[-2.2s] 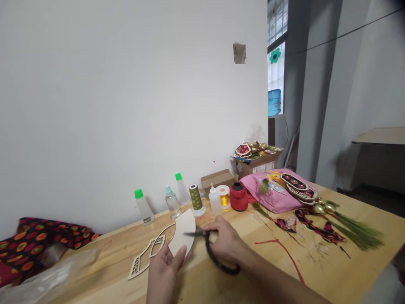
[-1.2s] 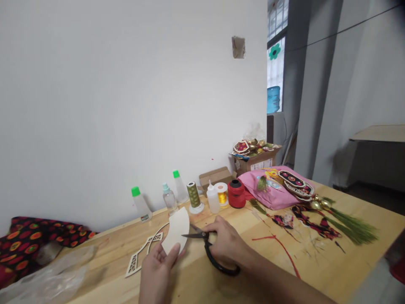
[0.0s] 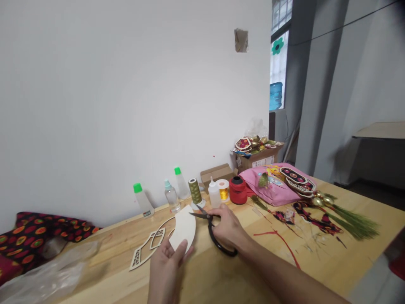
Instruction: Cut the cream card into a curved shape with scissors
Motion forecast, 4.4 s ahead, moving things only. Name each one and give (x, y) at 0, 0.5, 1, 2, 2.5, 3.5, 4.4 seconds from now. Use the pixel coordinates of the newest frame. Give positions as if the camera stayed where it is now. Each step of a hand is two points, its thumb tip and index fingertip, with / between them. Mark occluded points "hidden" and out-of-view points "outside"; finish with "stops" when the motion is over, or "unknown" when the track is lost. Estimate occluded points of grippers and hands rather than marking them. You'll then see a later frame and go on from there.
cream fan-shaped card: (184, 229) (190, 229) (190, 232) (191, 223) (195, 231) (177, 221) (177, 222)
black scissors: (212, 225) (213, 220) (209, 230) (217, 219) (219, 225) (208, 237) (201, 243)
left hand: (187, 237)/(181, 230) (194, 239)/(188, 234) (197, 239)/(191, 236) (190, 233)/(193, 226) (160, 228)/(180, 227) (175, 229)/(174, 219) (177, 229)/(175, 219)
right hand: (209, 233)/(204, 220) (210, 228)/(204, 218) (210, 227)/(204, 217) (202, 219)/(199, 207) (213, 239)/(204, 227) (205, 242)/(202, 224) (200, 247)/(199, 225)

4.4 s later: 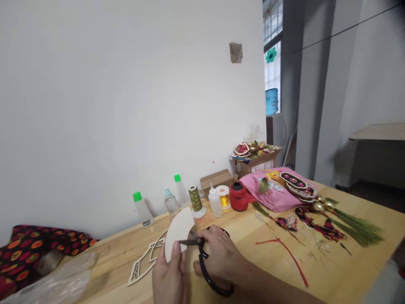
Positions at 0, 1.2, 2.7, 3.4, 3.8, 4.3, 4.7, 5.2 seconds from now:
cream fan-shaped card: (178, 231) (191, 238) (194, 244) (196, 245) (196, 243) (199, 234) (198, 242) (197, 244)
black scissors: (203, 253) (219, 238) (218, 242) (218, 241) (219, 239) (224, 231) (221, 238) (219, 239)
left hand: (178, 238)/(176, 228) (194, 243)/(191, 236) (198, 246)/(200, 249) (192, 243)/(197, 237) (193, 250)/(198, 236) (179, 242)/(181, 238) (194, 251)/(196, 249) (191, 241)/(193, 238)
right hand: (202, 256)/(201, 233) (203, 236)/(204, 230) (204, 244)/(204, 237) (203, 240)/(205, 235) (204, 237)/(206, 234) (210, 227)/(214, 227) (206, 234)/(211, 233) (205, 237)/(209, 235)

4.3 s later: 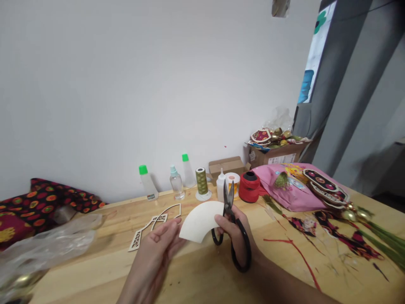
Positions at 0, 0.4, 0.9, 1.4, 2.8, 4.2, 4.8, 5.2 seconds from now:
cream fan-shaped card: (201, 220) (199, 227) (198, 229) (197, 231) (197, 235) (200, 237) (201, 226) (206, 230)
black scissors: (230, 222) (227, 229) (224, 230) (223, 230) (223, 230) (226, 227) (228, 226) (231, 221)
left hand: (179, 223)/(181, 218) (194, 235)/(196, 233) (193, 225)/(194, 221) (195, 231)/(197, 225) (196, 236)/(197, 229) (203, 250)/(208, 220) (203, 234)/(202, 239) (206, 242)/(213, 231)
right hand: (215, 215)/(219, 215) (210, 221)/(216, 221) (208, 224)/(212, 222) (207, 227)/(211, 225) (208, 226)/(213, 223) (210, 223)/(213, 215) (212, 221)/(215, 213) (216, 216)/(218, 207)

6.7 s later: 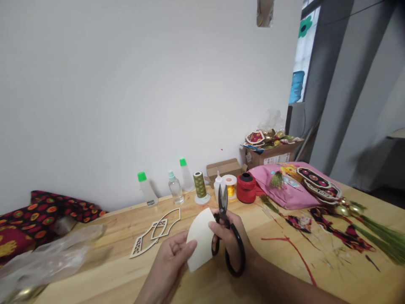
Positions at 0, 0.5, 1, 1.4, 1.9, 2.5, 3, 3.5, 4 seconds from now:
cream fan-shaped card: (201, 236) (193, 241) (197, 234) (198, 241) (199, 238) (200, 232) (199, 230) (194, 234) (195, 233)
black scissors: (225, 226) (222, 235) (226, 230) (223, 231) (224, 229) (229, 225) (229, 225) (224, 234) (226, 233)
left hand: (198, 241)/(206, 230) (194, 236)/(197, 248) (197, 239)/(201, 239) (197, 242)/(193, 263) (197, 242)/(192, 262) (185, 230)/(186, 223) (186, 229)/(192, 232) (198, 235)/(203, 234) (196, 239)/(203, 232)
right hand: (209, 222)/(209, 217) (203, 231)/(206, 226) (207, 223)/(210, 218) (206, 229)/(207, 223) (208, 226)/(208, 219) (212, 217)/(214, 212) (212, 216)/(214, 211) (204, 229)/(207, 223) (205, 225)/(208, 221)

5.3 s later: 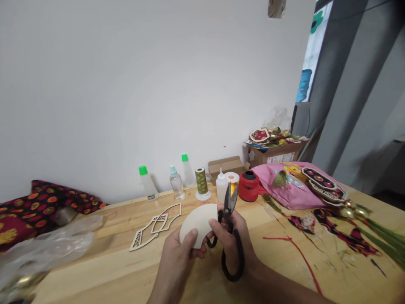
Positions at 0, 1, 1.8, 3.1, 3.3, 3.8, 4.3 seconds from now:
cream fan-shaped card: (197, 223) (199, 224) (202, 218) (185, 253) (186, 248) (172, 228) (169, 238)
black scissors: (228, 227) (229, 224) (234, 218) (217, 238) (218, 234) (232, 217) (225, 221)
left hand: (199, 226)/(203, 228) (196, 236)/(199, 224) (191, 230)/(199, 234) (159, 215)/(168, 228) (169, 218)/(165, 212) (176, 224)/(176, 212) (155, 220)/(190, 213)
right hand: (209, 217)/(212, 213) (211, 215)/(212, 209) (219, 208)/(219, 206) (200, 236)/(196, 231) (202, 230)/(201, 225) (221, 204)/(215, 205) (211, 211)/(210, 210)

